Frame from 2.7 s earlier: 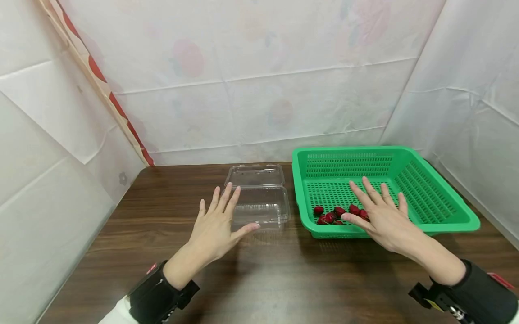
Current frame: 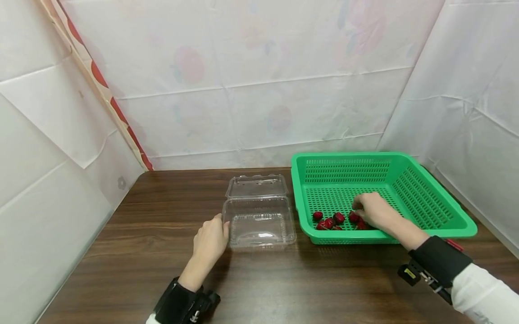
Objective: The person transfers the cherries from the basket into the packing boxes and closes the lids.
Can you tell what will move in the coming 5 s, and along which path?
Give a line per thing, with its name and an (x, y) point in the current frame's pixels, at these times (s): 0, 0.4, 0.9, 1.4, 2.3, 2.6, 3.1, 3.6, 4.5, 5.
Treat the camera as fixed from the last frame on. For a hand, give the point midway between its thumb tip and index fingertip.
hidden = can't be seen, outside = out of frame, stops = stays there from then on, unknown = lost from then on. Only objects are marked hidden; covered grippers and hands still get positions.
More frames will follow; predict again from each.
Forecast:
pair of red cherries: (346, 218) (346, 217) (343, 212) (336, 209) (297, 213) (283, 217) (262, 222) (260, 231) (261, 241) (264, 242)
right hand: (347, 212) (347, 211) (346, 208) (343, 208) (310, 217) (292, 221) (268, 226) (262, 234) (267, 239) (268, 240)

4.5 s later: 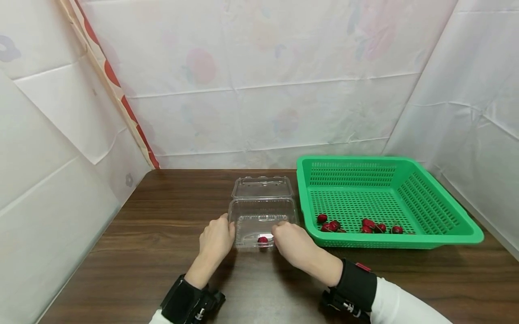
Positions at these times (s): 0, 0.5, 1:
right hand: (271, 239) (273, 240) (279, 228)

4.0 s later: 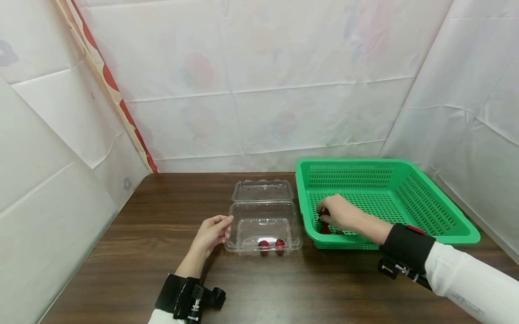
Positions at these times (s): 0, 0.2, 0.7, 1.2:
pair of red cherries: (324, 216) (325, 215) (327, 210) (317, 207)
right hand: (313, 217) (314, 214) (316, 206) (309, 202)

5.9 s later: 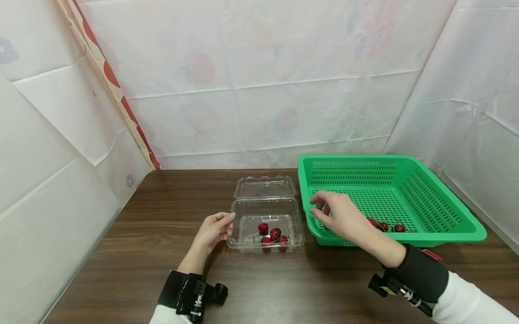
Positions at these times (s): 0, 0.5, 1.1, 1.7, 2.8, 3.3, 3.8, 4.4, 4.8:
pair of red cherries: hidden (336, 226) (336, 226) (336, 225) (332, 221) (331, 214) (326, 210) (312, 207) (288, 207)

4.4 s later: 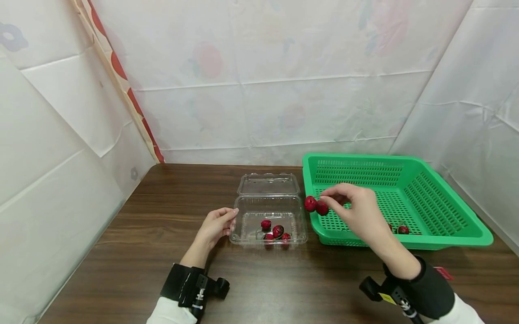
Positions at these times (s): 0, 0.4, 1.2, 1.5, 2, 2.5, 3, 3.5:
pair of red cherries: (316, 206) (292, 205) (273, 210) (273, 214) stops
right hand: (317, 200) (290, 204) (266, 211) (268, 215) (273, 220) (272, 224) (269, 225) (268, 225)

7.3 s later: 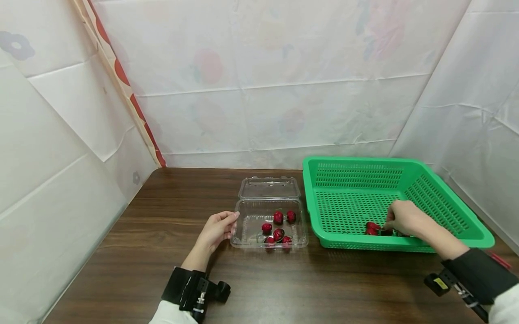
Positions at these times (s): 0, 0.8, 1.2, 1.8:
pair of red cherries: (374, 227) (368, 215) (356, 206) (330, 194)
right hand: (380, 229) (377, 211) (369, 203) (346, 194)

